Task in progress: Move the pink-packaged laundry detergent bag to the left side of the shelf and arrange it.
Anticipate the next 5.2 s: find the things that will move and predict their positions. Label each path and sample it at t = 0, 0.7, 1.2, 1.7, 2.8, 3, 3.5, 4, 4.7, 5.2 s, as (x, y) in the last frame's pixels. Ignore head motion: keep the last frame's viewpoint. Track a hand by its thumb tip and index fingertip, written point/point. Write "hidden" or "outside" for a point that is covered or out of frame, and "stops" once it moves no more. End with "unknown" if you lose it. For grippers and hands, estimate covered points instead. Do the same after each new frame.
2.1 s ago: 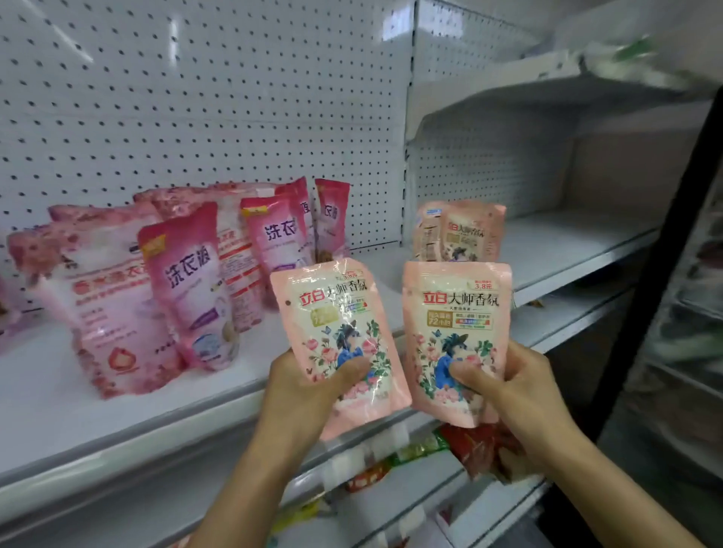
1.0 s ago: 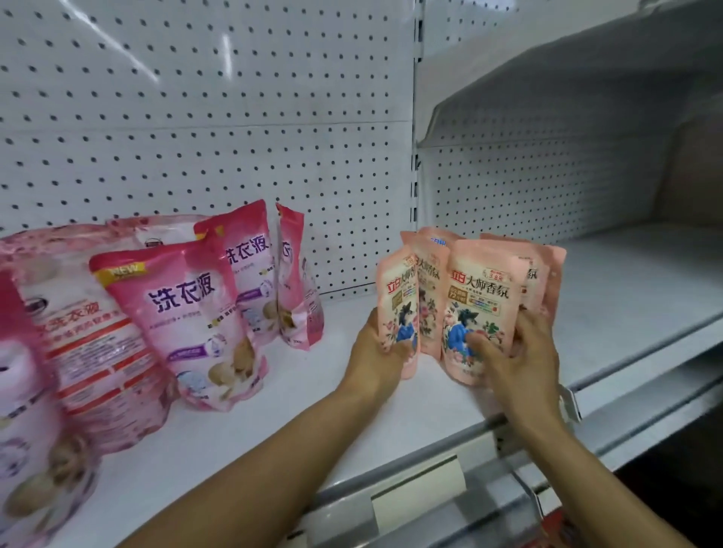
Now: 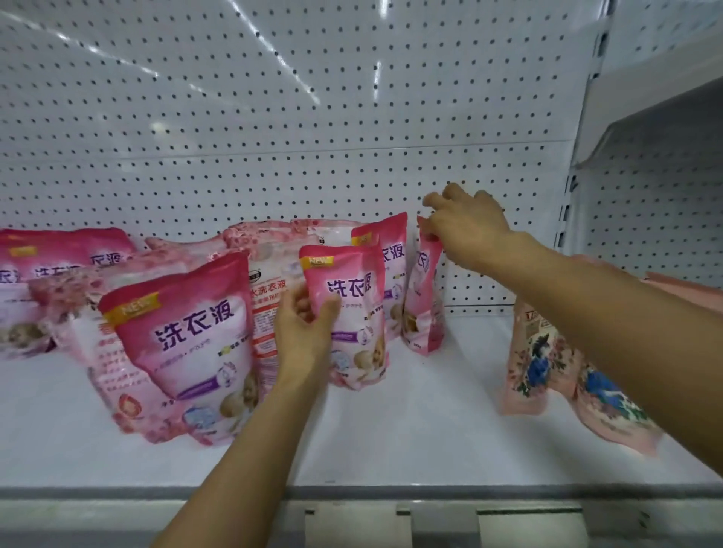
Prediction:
bright pink laundry detergent bag: (348, 316) (315, 340) (303, 342) (307, 344) (310, 347) (311, 345) (239, 437) outside outside outside
bright pink laundry detergent bag: (424, 288) (416, 344) (424, 346) (423, 350) (423, 348) (416, 341) (376, 421) outside outside outside
left hand: (336, 296)/(321, 287) (325, 356)/(311, 340) (332, 372)/(314, 351) (327, 375)/(311, 352) (345, 387)/(316, 358) (346, 376)/(292, 331) (246, 486)/(199, 417) outside outside outside
right hand: (451, 239)/(429, 234) (383, 259)/(396, 228) (440, 293)/(460, 273) (438, 254)/(430, 272) (407, 413)/(429, 350) (400, 382)/(433, 326) (351, 472)/(385, 392) outside outside outside

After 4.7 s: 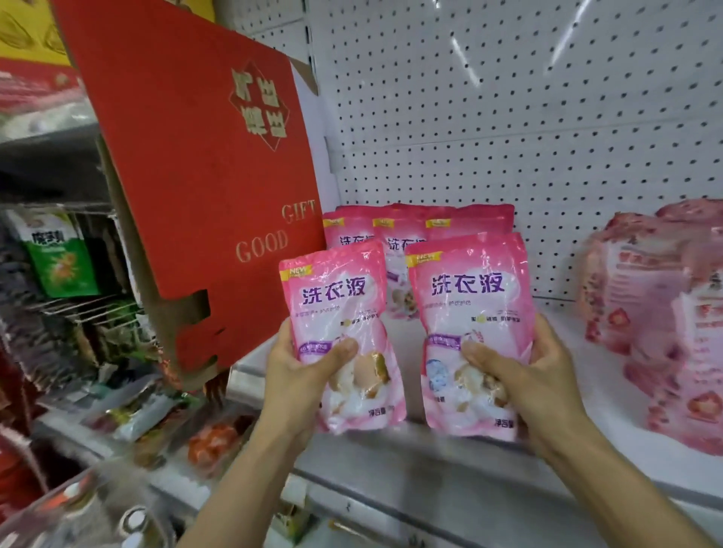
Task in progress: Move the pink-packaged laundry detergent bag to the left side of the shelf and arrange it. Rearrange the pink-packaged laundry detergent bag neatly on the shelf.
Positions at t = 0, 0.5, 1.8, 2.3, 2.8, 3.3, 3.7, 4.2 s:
peach detergent pouch with lady illustration: hidden (588, 271) (588, 271) (588, 271) (588, 271) (592, 281) (560, 292) (583, 362)
bright pink laundry detergent bag: (342, 337) (342, 292) (344, 280) (329, 275) stops
bright pink laundry detergent bag: (472, 336) (441, 300) (393, 281) stops
left hand: (358, 348)/(330, 314) (355, 294)/(344, 278) (331, 221)/(343, 218) (378, 236)/(383, 211) (534, 263)/(546, 240) (592, 254)/(611, 244) (542, 271)/(549, 251) (545, 308)/(550, 281)
right hand: (462, 353)/(489, 312) (425, 311)/(442, 289) (388, 232)/(387, 231) (422, 253)/(428, 219) (623, 259)/(626, 221) (675, 281)/(692, 269) (674, 269)/(689, 216) (610, 368)/(637, 312)

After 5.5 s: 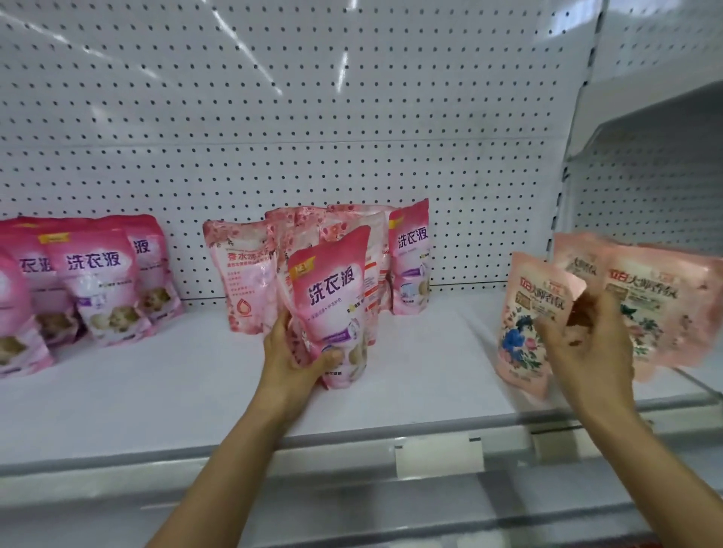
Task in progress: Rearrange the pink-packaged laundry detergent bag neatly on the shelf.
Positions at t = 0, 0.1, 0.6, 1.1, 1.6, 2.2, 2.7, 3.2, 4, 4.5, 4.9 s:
bright pink laundry detergent bag: (332, 307) (333, 308) (329, 304) (321, 310) (273, 326) (275, 325) (222, 326) outside outside outside outside
bright pink laundry detergent bag: (410, 258) (410, 258) (409, 257) (413, 267) (403, 301) (400, 297) (390, 309) (158, 314) (83, 310) (98, 304) (84, 304)
left hand: (346, 355)/(305, 304) (345, 351)/(296, 304) (317, 322)/(309, 314) (297, 317)/(301, 328) (238, 310)/(252, 325) (296, 359)/(283, 340) (250, 347)/(242, 332) outside outside outside outside
right hand: (535, 316)/(567, 297) (540, 314)/(589, 278) (424, 236)/(408, 209) (413, 221)/(412, 224) (367, 240)/(379, 217) (377, 325)/(396, 295) (366, 336)/(380, 309) (96, 349)/(123, 319) (25, 356)/(78, 312) (53, 344)/(100, 311) (42, 348)/(96, 309)

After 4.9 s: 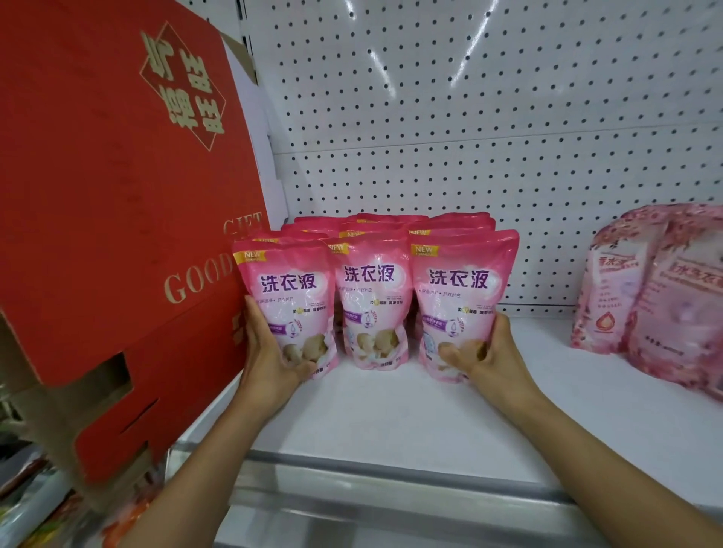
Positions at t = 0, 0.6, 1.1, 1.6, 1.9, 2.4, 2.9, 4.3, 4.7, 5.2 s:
bright pink laundry detergent bag: (290, 307) (277, 315) stops
pale pink floral detergent bag: (610, 288) (610, 288) (612, 281) (679, 265) (679, 265) (679, 265) (651, 272) (605, 274) (658, 264) (641, 215)
pale pink floral detergent bag: hidden hidden (683, 309) outside outside outside outside outside outside outside
left hand: (317, 365)/(245, 289) (503, 370)/(474, 297) (707, 331)/(602, 279) outside outside outside (631, 243)/(632, 240) (586, 259)/(588, 263) (684, 239)/(677, 231) outside
right hand: (440, 348)/(474, 312) (593, 352)/(604, 309) outside outside outside outside outside outside outside outside

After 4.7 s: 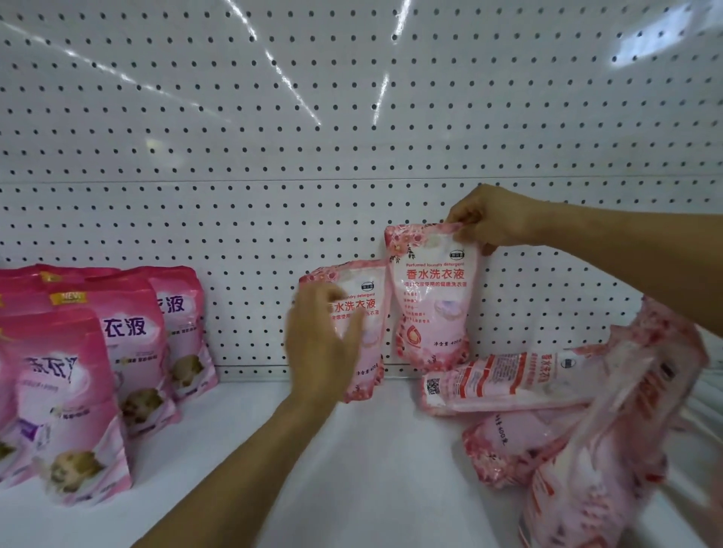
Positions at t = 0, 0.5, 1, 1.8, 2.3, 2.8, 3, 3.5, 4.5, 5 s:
pale pink floral detergent bag: (356, 328) (340, 272) stops
pale pink floral detergent bag: (433, 296) (462, 280) (428, 323) (435, 273) stops
pale pink floral detergent bag: (511, 381) (520, 377) (327, 389) (331, 357) (331, 357) (331, 357) (331, 357) (331, 357) (344, 364) (345, 412)
pale pink floral detergent bag: (525, 441) (525, 441) (525, 441) (525, 441) (571, 436) (561, 497) (555, 482) (472, 390) (442, 360) (442, 360)
pale pink floral detergent bag: outside outside outside outside outside outside outside outside (570, 398) (579, 410)
pale pink floral detergent bag: (593, 463) (593, 463) (593, 463) (608, 485) (693, 530) outside stops
left hand: (359, 304)/(343, 296) (490, 363)/(498, 366) (275, 332)/(287, 353) (430, 359)/(434, 340) (598, 441)/(525, 388) (547, 501)/(531, 465) (550, 483)/(515, 441) (440, 424)/(437, 399) (353, 268)/(346, 279) (405, 348)/(414, 337)
right hand: (459, 237)/(447, 243) (490, 211)/(477, 220) (445, 259)/(439, 268) (549, 385)/(559, 405) unknown

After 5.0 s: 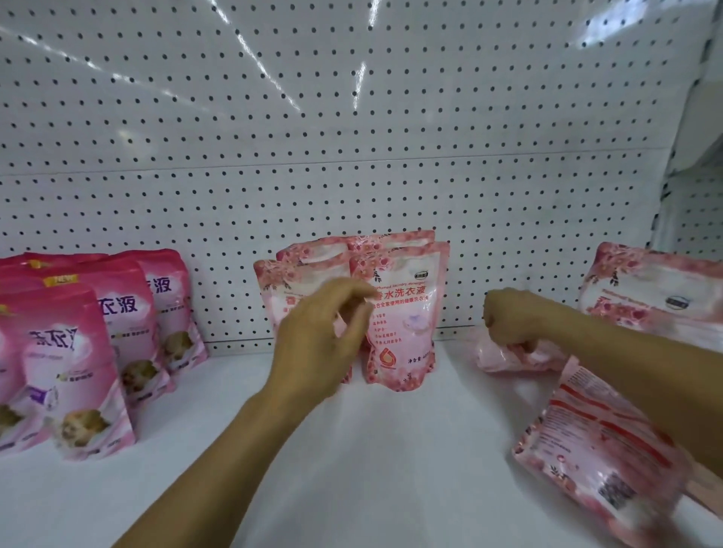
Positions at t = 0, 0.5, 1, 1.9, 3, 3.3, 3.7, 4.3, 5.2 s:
pale pink floral detergent bag: (520, 353) (498, 351) (474, 424) (396, 379) (315, 379) (315, 378) (298, 367) (299, 348) (312, 354)
pale pink floral detergent bag: (608, 450) (608, 450) (608, 450) (618, 417) (405, 392) (404, 388) (412, 338) (416, 333) (406, 331)
pale pink floral detergent bag: (655, 294) (655, 294) (655, 294) (655, 294) (655, 294) (655, 294) (655, 294) (655, 294) (619, 347)
left hand: (367, 304)/(374, 294) (434, 336)/(471, 393) (465, 398)/(467, 384) (371, 367)/(371, 344) (303, 354)/(309, 345) (297, 351)/(307, 345) (271, 330)/(286, 330) (310, 410)/(293, 367) (316, 393)/(274, 350)
right hand: (513, 329)/(506, 334) (507, 315)/(496, 322) (485, 500)/(473, 476) (671, 417)/(703, 405) (447, 326)/(448, 324) (403, 363)/(399, 377) (438, 327)/(451, 336) (412, 388)/(423, 344) (643, 277)/(646, 254)

